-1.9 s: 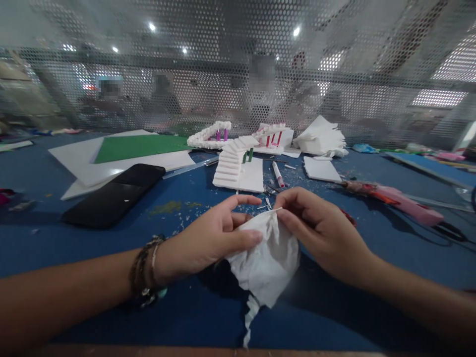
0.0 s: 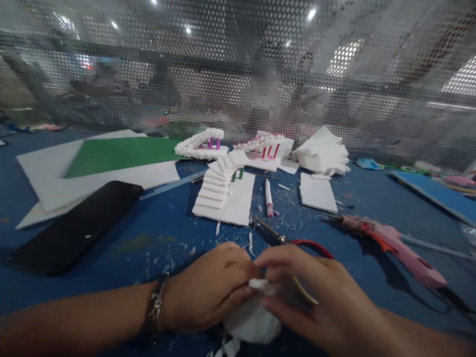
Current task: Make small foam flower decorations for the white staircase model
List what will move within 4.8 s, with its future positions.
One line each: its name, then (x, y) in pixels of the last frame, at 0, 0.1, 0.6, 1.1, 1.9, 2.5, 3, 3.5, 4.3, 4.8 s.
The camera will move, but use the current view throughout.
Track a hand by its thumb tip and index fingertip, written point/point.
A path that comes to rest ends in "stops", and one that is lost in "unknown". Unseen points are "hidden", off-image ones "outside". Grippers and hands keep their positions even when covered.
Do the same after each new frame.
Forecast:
torn white tissue sheet: (253, 315) (252, 315) (245, 315) (240, 308) outside outside outside outside outside outside
left hand: (261, 287)/(264, 288) (260, 288)/(260, 294) (250, 279)/(252, 308) (251, 275)/(245, 269) (277, 351)/(261, 338) (258, 334)/(257, 340) outside/(259, 344) (268, 351)/(256, 333) (261, 329)/(252, 327) (260, 327)/(251, 328)
right hand: (265, 297)/(254, 271) (263, 292)/(256, 280) (252, 300)/(244, 288) (255, 282)/(256, 289) (264, 343)/(273, 333) (262, 336)/(262, 332) outside (280, 355)/(259, 335) (263, 340)/(262, 351) (262, 325)/(259, 318)

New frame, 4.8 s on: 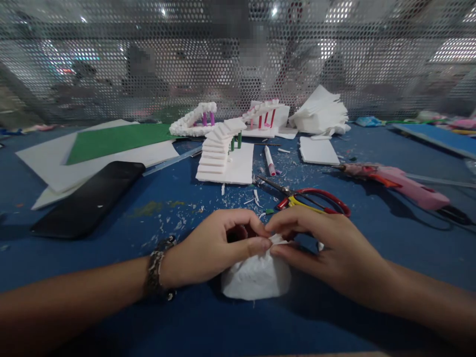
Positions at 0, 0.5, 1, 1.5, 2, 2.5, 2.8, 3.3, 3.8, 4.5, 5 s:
torn white tissue sheet: (255, 272) (269, 246) (268, 223) (269, 273) (257, 259) (250, 260) (248, 259) (253, 264) (254, 263) (257, 262) (259, 273)
left hand: (271, 243)/(264, 248) (258, 245)/(277, 234) (228, 183)/(237, 169) (280, 250)/(275, 252) (268, 234)/(274, 251) (265, 235)/(271, 241) (266, 237)/(270, 238) (269, 241)/(270, 250) (270, 238)/(272, 242) (266, 240)/(283, 247) (271, 251)/(280, 265)
right hand: (273, 243)/(270, 238) (285, 229)/(290, 234) (297, 205)/(303, 211) (289, 242)/(290, 254) (290, 251)/(280, 257) (285, 251)/(266, 245) (284, 244)/(273, 249) (280, 243)/(273, 233) (275, 238)/(277, 239) (288, 254)/(283, 257) (291, 260)/(290, 270)

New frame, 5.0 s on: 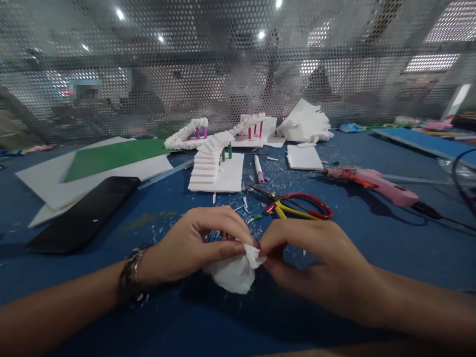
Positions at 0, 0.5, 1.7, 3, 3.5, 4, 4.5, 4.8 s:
torn white tissue sheet: (237, 270) (231, 279) (226, 261) (243, 216) (244, 223) (236, 158) (218, 257) (220, 253)
left hand: (248, 250)/(254, 261) (253, 257)/(244, 257) (240, 235)/(234, 258) (208, 182)/(223, 189) (225, 201)/(235, 180) (203, 127)/(212, 135) (169, 273)/(187, 280) (175, 276)/(177, 284)
right hand: (266, 257)/(263, 265) (260, 259)/(256, 254) (255, 262)/(239, 233) (266, 200)/(262, 204) (254, 189)/(254, 188) (266, 143)/(266, 158) (274, 278)/(254, 274) (270, 273)/(261, 279)

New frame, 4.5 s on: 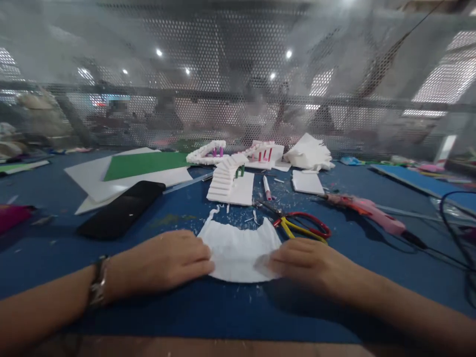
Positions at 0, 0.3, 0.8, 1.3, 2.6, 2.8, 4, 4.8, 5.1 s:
torn white tissue sheet: (239, 251) (238, 250) (238, 245) (237, 245) (219, 208) (207, 135) (239, 224) (237, 219) (238, 220)
left hand: (205, 255)/(213, 267) (203, 263)/(202, 272) (210, 251)/(195, 261) (201, 251)/(195, 256) (214, 180)/(207, 190) (205, 104)/(202, 117) (239, 263)/(237, 269) (240, 258)/(233, 267) (237, 257)/(230, 262)
right hand: (282, 270)/(265, 270) (278, 270)/(270, 276) (274, 257)/(281, 266) (282, 256)/(280, 261) (224, 197)/(225, 195) (231, 156)/(231, 143) (256, 269)/(247, 265) (246, 253)/(248, 257) (245, 252)/(249, 255)

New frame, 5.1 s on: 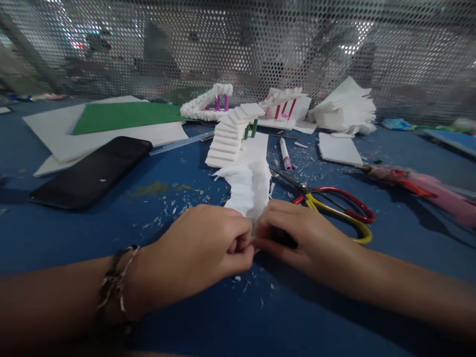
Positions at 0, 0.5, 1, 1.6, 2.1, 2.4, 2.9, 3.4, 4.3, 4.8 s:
left hand: (244, 247)/(235, 254) (235, 263)/(240, 261) (230, 254)/(234, 260) (232, 238)/(225, 247) (228, 235)/(223, 240) (230, 239)/(230, 245) (234, 241)/(225, 246) (233, 240)/(229, 244) (229, 230)/(217, 231) (232, 244)/(237, 244)
right hand: (257, 242)/(262, 246) (259, 253)/(254, 260) (244, 255)/(247, 260) (247, 251)/(251, 255) (256, 246)/(253, 253) (256, 247)/(245, 255) (257, 250)/(257, 261) (261, 244)/(254, 252) (256, 237)/(251, 243) (262, 248)/(256, 251)

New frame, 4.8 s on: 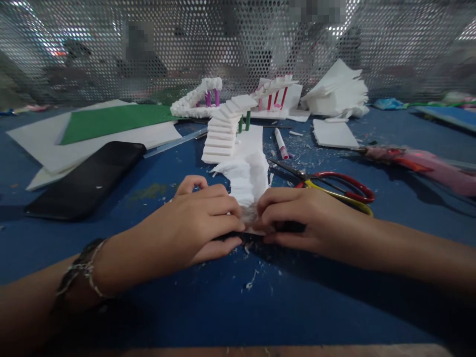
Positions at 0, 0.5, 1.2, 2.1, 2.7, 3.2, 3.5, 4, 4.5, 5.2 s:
torn white tissue sheet: (247, 190) (253, 183) (279, 225) (273, 232) (274, 235) (280, 243) (284, 241) (291, 241) (292, 245) (296, 262)
left hand: (238, 236)/(242, 236) (263, 230)/(250, 230) (290, 202)/(286, 209) (276, 214)/(273, 223) (282, 211)/(273, 227) (281, 222)/(282, 231) (281, 221)/(281, 234) (287, 225)/(285, 234) (282, 211)/(275, 231) (282, 214)/(280, 228)
right hand: (268, 236)/(261, 241) (266, 227)/(265, 233) (309, 217)/(294, 202) (291, 241)/(276, 215) (288, 231)/(286, 233) (286, 225)/(291, 231) (288, 218)/(294, 217) (291, 219)/(295, 224) (305, 226)/(296, 231) (300, 238)/(285, 229)

